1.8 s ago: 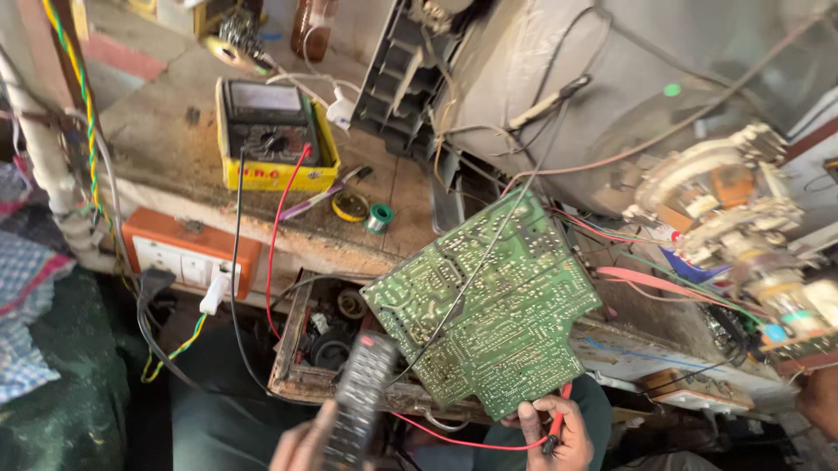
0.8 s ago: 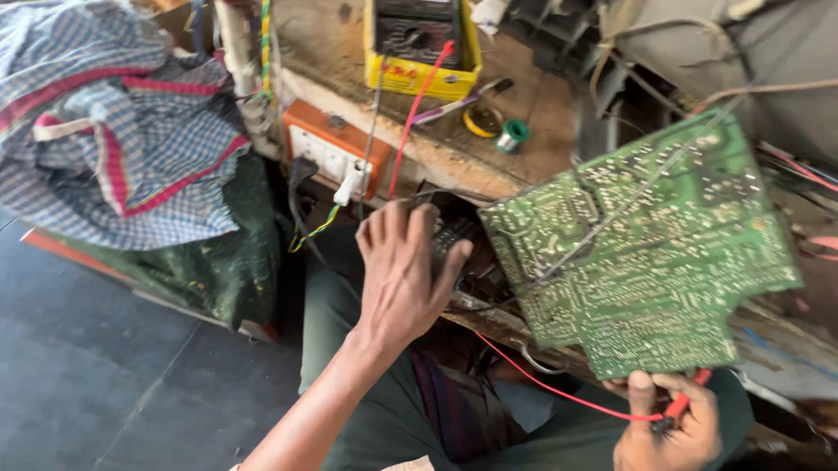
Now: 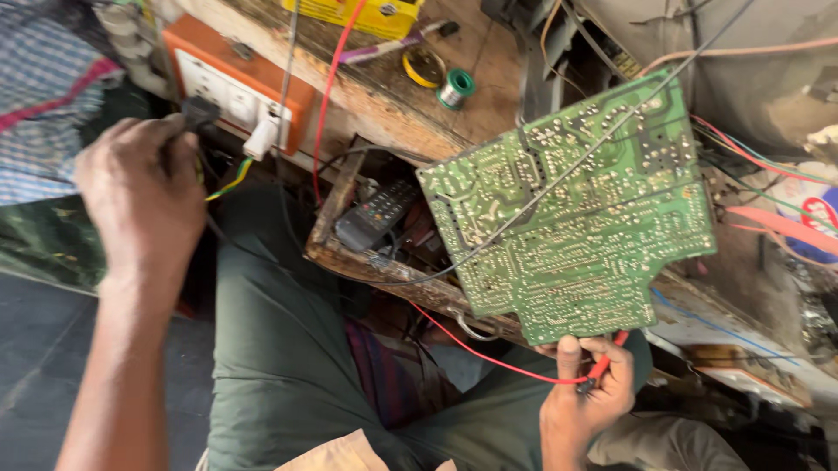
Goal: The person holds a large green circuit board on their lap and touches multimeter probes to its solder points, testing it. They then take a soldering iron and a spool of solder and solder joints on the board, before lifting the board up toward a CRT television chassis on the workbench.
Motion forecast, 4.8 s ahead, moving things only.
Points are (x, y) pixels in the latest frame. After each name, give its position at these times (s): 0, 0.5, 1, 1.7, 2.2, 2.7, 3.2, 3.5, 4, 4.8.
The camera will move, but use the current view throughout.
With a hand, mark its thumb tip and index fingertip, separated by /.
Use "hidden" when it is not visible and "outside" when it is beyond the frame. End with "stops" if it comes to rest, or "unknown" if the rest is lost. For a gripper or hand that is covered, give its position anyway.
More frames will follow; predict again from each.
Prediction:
large green circuit board: (571, 209) (572, 210) (570, 209) (580, 236) (584, 246) (583, 250) (581, 248) (582, 248) (583, 248) (589, 252)
black two-pin power plug: (198, 114) (195, 120) (184, 138) (221, 399) stops
red multimeter probe: (606, 358) (607, 365) (609, 368) (636, 399) (662, 421) (659, 425) (656, 417) (657, 416) (654, 416) (688, 429)
left hand: (182, 142)/(176, 134) (167, 169)/(173, 159) (150, 178)/(159, 172) (465, 433)/(464, 370) (521, 374)/(505, 306) (531, 359)/(526, 313) (533, 353)/(543, 321) (534, 355)/(542, 318) (533, 354)/(535, 311) (540, 352)/(549, 314)
right hand: (567, 339)/(583, 342) (569, 346)/(588, 348) (571, 351)/(588, 352) (588, 371)/(613, 380) (606, 390)/(633, 400) (604, 390)/(631, 402) (604, 386)/(627, 396) (603, 385)/(627, 394) (603, 383)/(626, 394) (624, 387)/(651, 401)

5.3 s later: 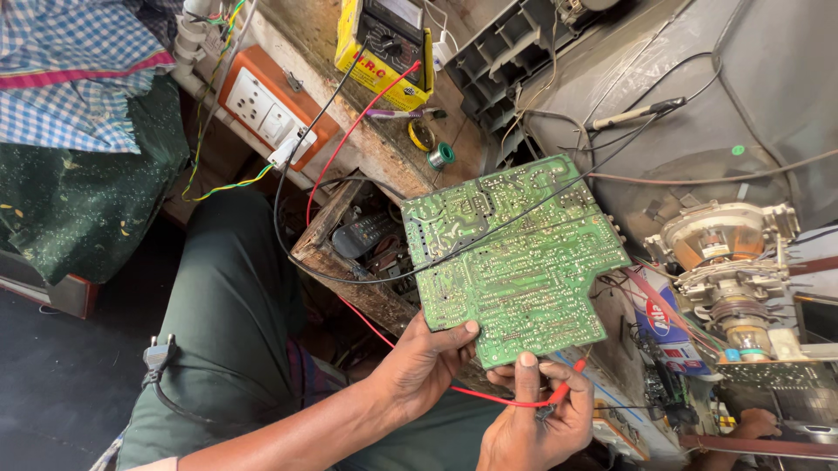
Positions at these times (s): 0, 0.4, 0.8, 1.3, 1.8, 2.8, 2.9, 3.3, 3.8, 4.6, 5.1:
red multimeter probe: (564, 386) (565, 385) (564, 383) (563, 382) (560, 382) (543, 389) (541, 390) (539, 391) (536, 392) stops
left hand: (476, 323)/(474, 304) (474, 321)/(479, 295) (474, 320)/(475, 299) (472, 319)/(467, 296) (448, 337)/(465, 309) (464, 338)/(469, 336) (467, 344)/(473, 335) (461, 334)/(466, 339) (456, 334)/(464, 329) stops
right hand: (525, 357)/(543, 367) (525, 356)/(541, 365) (526, 356)/(542, 365) (524, 352)/(538, 363) (523, 350)/(539, 360) (510, 359)/(525, 367) (508, 358)/(523, 367) (505, 359)/(518, 369) (504, 362)/(517, 372) stops

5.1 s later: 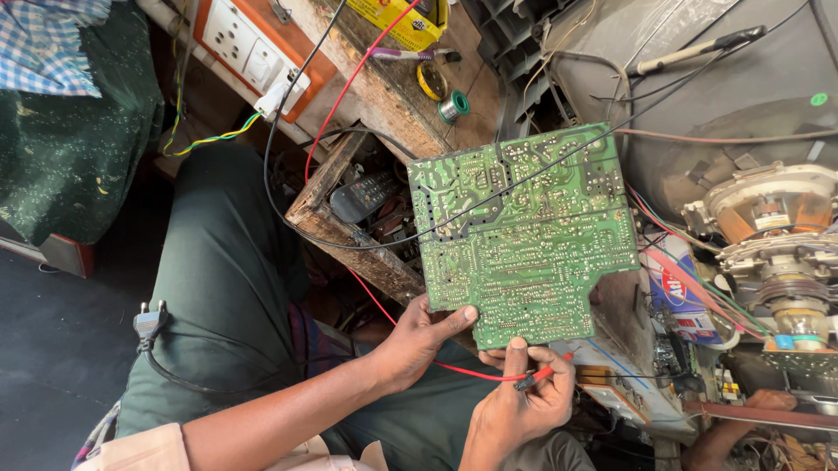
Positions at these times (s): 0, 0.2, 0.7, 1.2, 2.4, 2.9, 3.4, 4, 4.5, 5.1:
large green circuit board: (524, 233) (522, 234) (522, 232) (520, 229) (520, 230) (519, 230) (519, 230) (539, 226) (557, 229) (574, 252)
red multimeter probe: (545, 372) (544, 372) (544, 371) (538, 369) (538, 369) (539, 369) (539, 368) (556, 366) (550, 364) (552, 411)
left hand: (470, 310)/(481, 298) (469, 311)/(478, 295) (471, 314)/(476, 292) (468, 307)/(473, 286) (469, 306)/(474, 286) (468, 307)/(473, 286) (469, 306)/(473, 284) (474, 326)/(480, 308) (450, 319)/(432, 321) (445, 92)/(447, 61)
right hand: (515, 340)/(528, 351) (515, 339)/(529, 350) (515, 340)/(528, 352) (510, 338)/(524, 348) (510, 338)/(524, 350) (510, 338)/(523, 348) (510, 337)/(524, 347) (530, 334)/(538, 348) (526, 341)/(533, 352) (533, 400)/(555, 388)

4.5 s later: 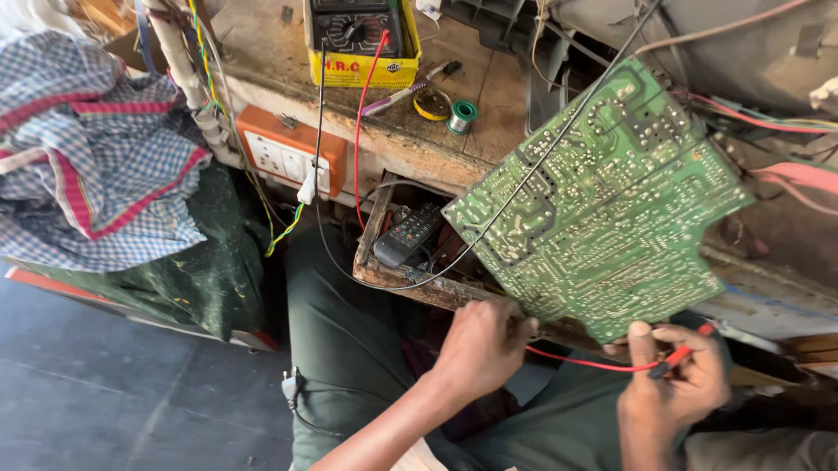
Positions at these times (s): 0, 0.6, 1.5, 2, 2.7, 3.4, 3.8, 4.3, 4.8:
large green circuit board: (597, 203) (643, 219) stops
red multimeter probe: (681, 351) (715, 407) (606, 433) (583, 428) (584, 427) (608, 369) (604, 364) stops
small round yellow flux tin: (432, 103) (432, 103) (511, 347) (523, 383) (530, 386) (495, 387) stops
left hand: (531, 326)/(515, 332) (432, 120)/(419, 95) (513, 375)/(475, 315) (525, 409)/(481, 355) (528, 413)/(492, 353) (496, 413)/(468, 369) stops
right hand: (638, 329)/(653, 340) (681, 396)/(711, 376) (585, 413)/(605, 402) (560, 402)/(569, 393) (558, 403)/(565, 394) (594, 361)/(612, 341) (590, 360)/(606, 339) stops

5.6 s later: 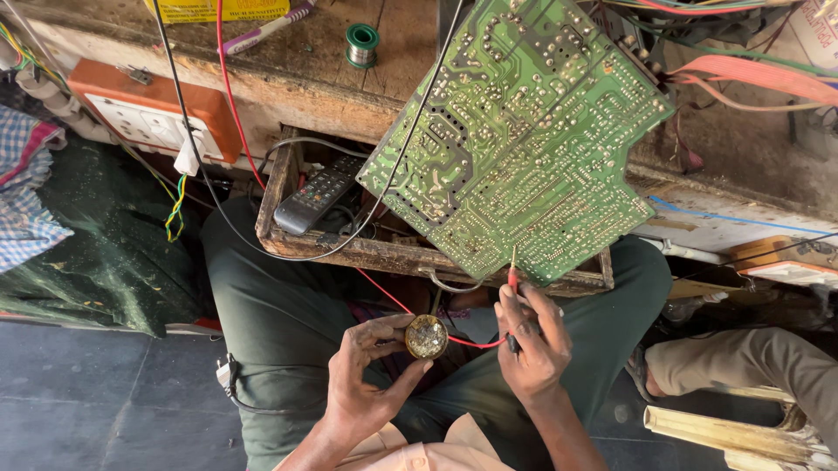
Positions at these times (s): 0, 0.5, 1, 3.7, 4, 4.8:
small round yellow flux tin: (426, 338) (425, 335) (343, 232) (317, 39) stops
green spool of solder: (361, 46) (361, 46) (361, 46) (427, 293) (417, 304) (461, 319)
black-handled soldering iron: hidden hidden hidden hidden outside (780, 315)
left hand: (427, 362)/(390, 327) (426, 361)/(389, 326) (354, 263)/(283, 220) (452, 294)/(444, 280) (450, 303)/(444, 285) (494, 325)/(494, 319)
right hand: (504, 306)/(505, 288) (508, 302)/(515, 286) (501, 309)/(506, 292) outside outside outside/(818, 346)

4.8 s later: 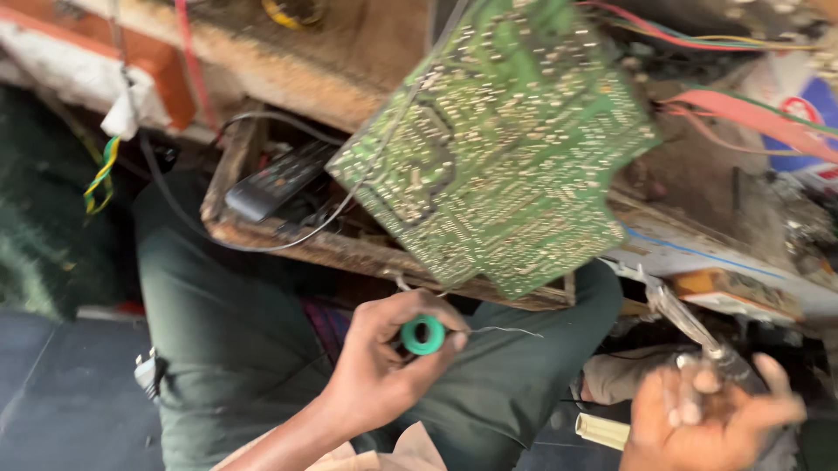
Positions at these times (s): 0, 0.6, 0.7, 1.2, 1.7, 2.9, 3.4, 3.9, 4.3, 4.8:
green spool of solder: (423, 335) (459, 345) (449, 321) (409, 252) stops
black-handled soldering iron: (714, 348) (585, 322) (587, 318) (603, 342) (604, 331) stops
left hand: (457, 343)/(458, 337) (472, 361)/(480, 347) (468, 329)/(465, 313) (429, 258)/(420, 240) stops
right hand: (783, 400)/(744, 379) (568, 369)/(583, 364) (573, 368)/(593, 360) (643, 391)/(638, 365) (640, 374)/(636, 346) (628, 372)/(635, 348) stops

